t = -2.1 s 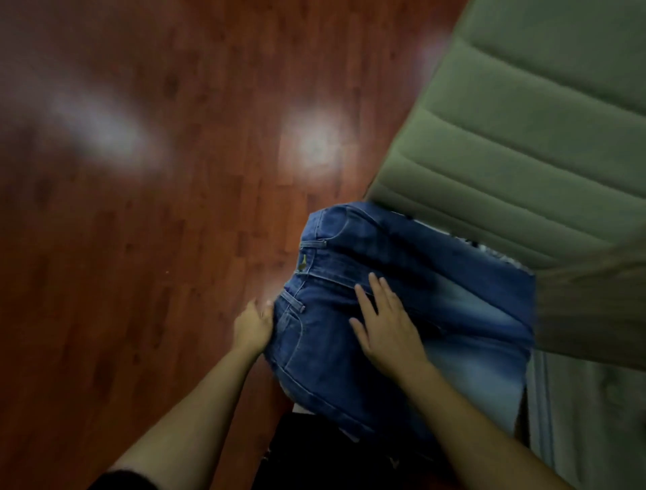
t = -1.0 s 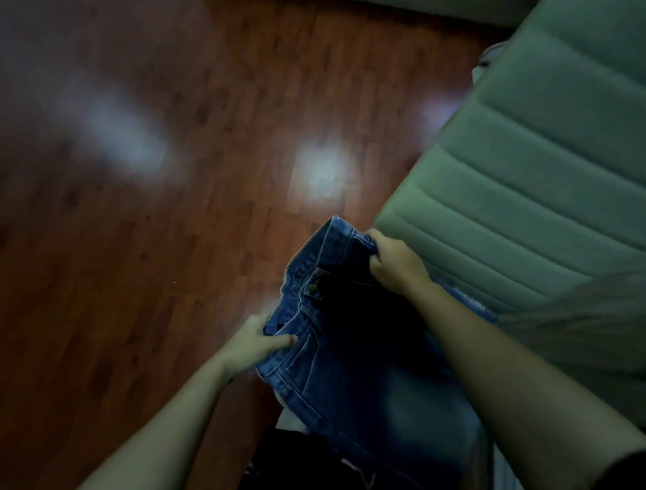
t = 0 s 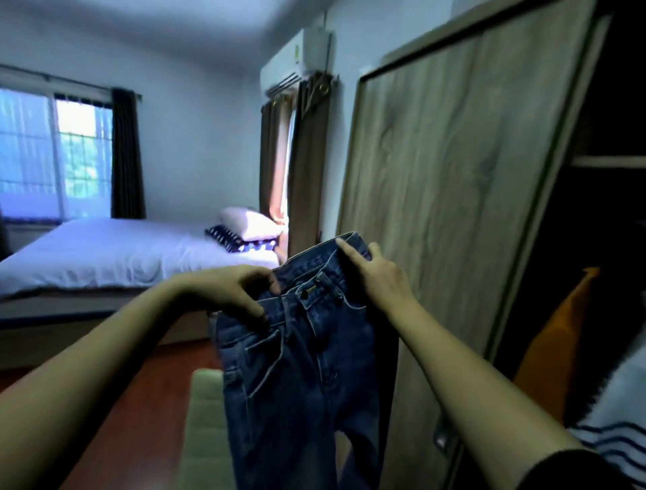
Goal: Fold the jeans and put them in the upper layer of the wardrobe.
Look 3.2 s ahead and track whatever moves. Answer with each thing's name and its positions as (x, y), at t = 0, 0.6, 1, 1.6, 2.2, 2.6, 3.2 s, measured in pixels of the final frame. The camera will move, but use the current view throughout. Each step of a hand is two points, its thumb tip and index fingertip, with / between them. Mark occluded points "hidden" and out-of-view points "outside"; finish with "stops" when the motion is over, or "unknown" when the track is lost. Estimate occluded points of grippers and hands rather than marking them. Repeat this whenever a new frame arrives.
blue denim jeans: (308, 369) (314, 354) (320, 335) (331, 303) (318, 353) (317, 365) (281, 350)
left hand: (262, 325)/(279, 299) (274, 241)/(270, 239) unknown
right hand: (360, 270)/(340, 234) (415, 259)/(428, 255) unknown

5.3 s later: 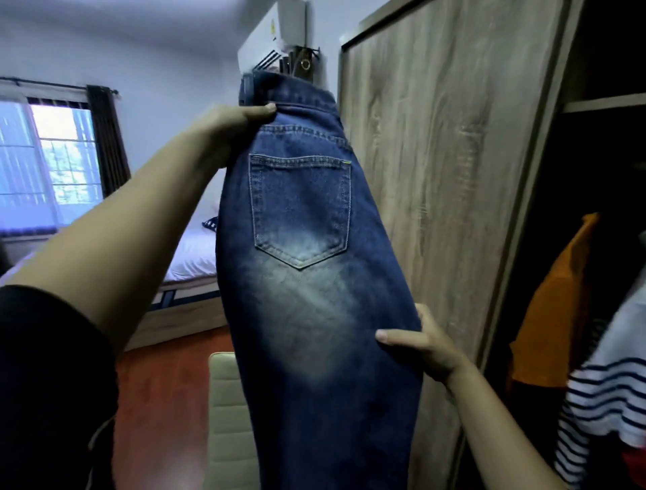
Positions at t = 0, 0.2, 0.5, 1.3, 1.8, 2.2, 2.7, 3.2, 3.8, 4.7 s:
blue denim jeans: hidden hidden (332, 385) (324, 357) (337, 353) (343, 362) (337, 351) (336, 350) (323, 341) (350, 314)

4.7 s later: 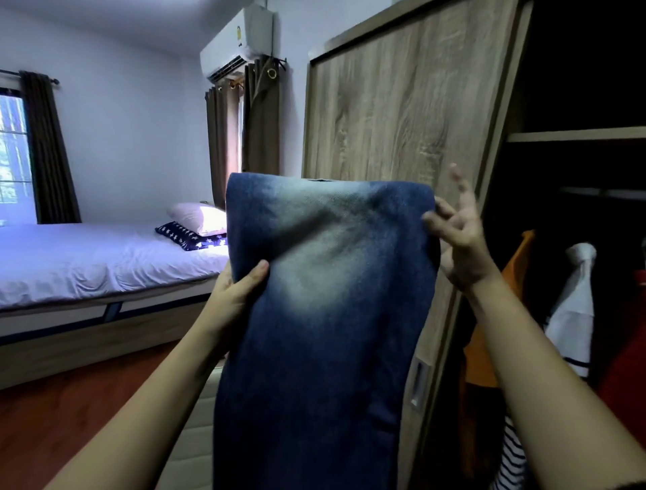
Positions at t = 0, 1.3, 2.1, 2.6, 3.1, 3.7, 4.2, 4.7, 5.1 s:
blue denim jeans: (321, 328) (309, 387) (316, 374) (292, 368) (296, 367) (289, 380) (283, 365) (308, 355) (320, 356)
left hand: (277, 264)/(276, 251) (271, 308)/(260, 241) (254, 316)/(266, 277) (247, 269)/(240, 253) (242, 248)/(245, 246) (253, 266)/(263, 266) (226, 229)/(236, 233) (222, 268)/(242, 285) (264, 323)/(263, 297)
right hand: (424, 210)/(442, 170) (361, 294)/(360, 293) (362, 313)/(402, 243) unknown

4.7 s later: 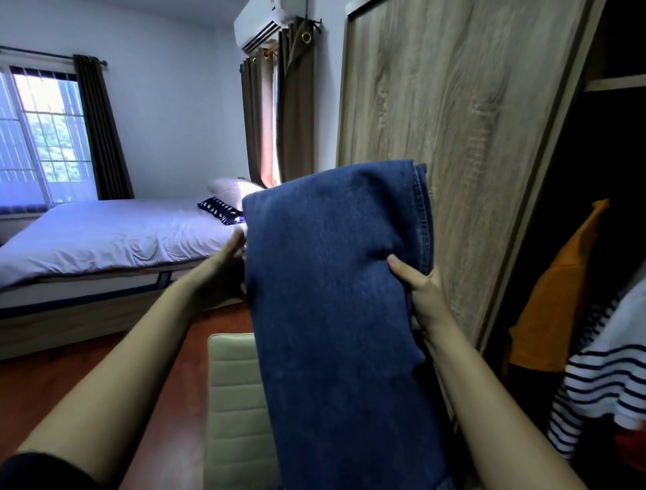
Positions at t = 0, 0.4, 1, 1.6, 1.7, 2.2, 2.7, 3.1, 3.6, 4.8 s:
blue denim jeans: (343, 323) (356, 325) (367, 334) (345, 362) (342, 354) (350, 317) (342, 310) (339, 319) (349, 320) (352, 360)
left hand: (258, 234)/(278, 253) (300, 289)/(299, 266) (315, 295)/(296, 268) (303, 277)/(295, 241) (294, 292)/(292, 242) (285, 256)/(283, 228) (277, 227)/(280, 222) (269, 236)/(260, 239) (301, 247)/(279, 216) (339, 300)/(364, 344)
right hand: (388, 258)/(387, 243) (406, 256)/(407, 238) (422, 262)/(418, 255) (415, 318)/(442, 268) (415, 331)/(450, 263) (406, 306)/(463, 215) (424, 254)/(443, 238) (402, 244)/(421, 240) (420, 312)/(429, 235) (342, 399)/(358, 370)

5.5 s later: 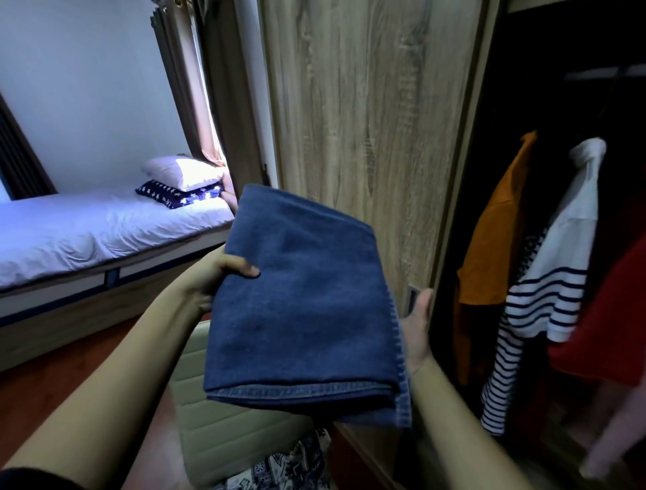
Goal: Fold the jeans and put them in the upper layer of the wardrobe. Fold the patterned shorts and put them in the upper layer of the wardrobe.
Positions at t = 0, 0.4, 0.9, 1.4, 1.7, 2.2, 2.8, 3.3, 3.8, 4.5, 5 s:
blue denim jeans: (306, 308) (313, 281) (466, 191) outside outside outside outside outside outside outside outside
left hand: (258, 285)/(277, 253) (249, 289)/(265, 238) (396, 229)/(376, 121) outside outside outside outside outside outside outside outside
right hand: (413, 279)/(347, 287) (363, 311)/(363, 275) (568, 189)/(642, 131) outside outside outside outside outside outside outside outside

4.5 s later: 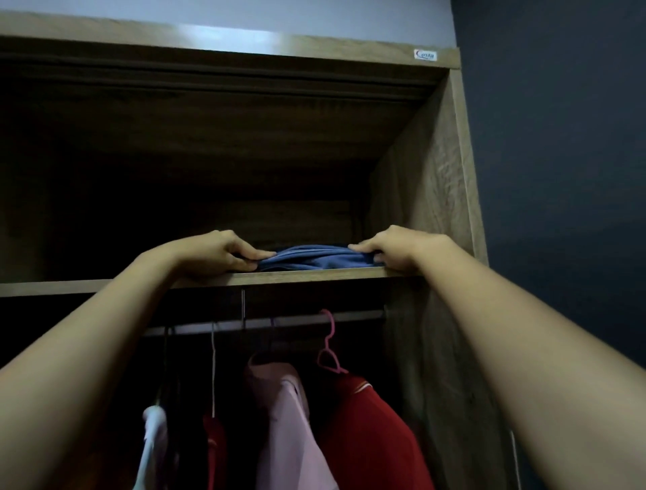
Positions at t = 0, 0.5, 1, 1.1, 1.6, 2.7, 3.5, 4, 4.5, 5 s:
left hand: (254, 266)/(278, 256) (210, 250)/(236, 215) unknown
right hand: (377, 255)/(349, 244) (364, 275)/(355, 225) outside unknown

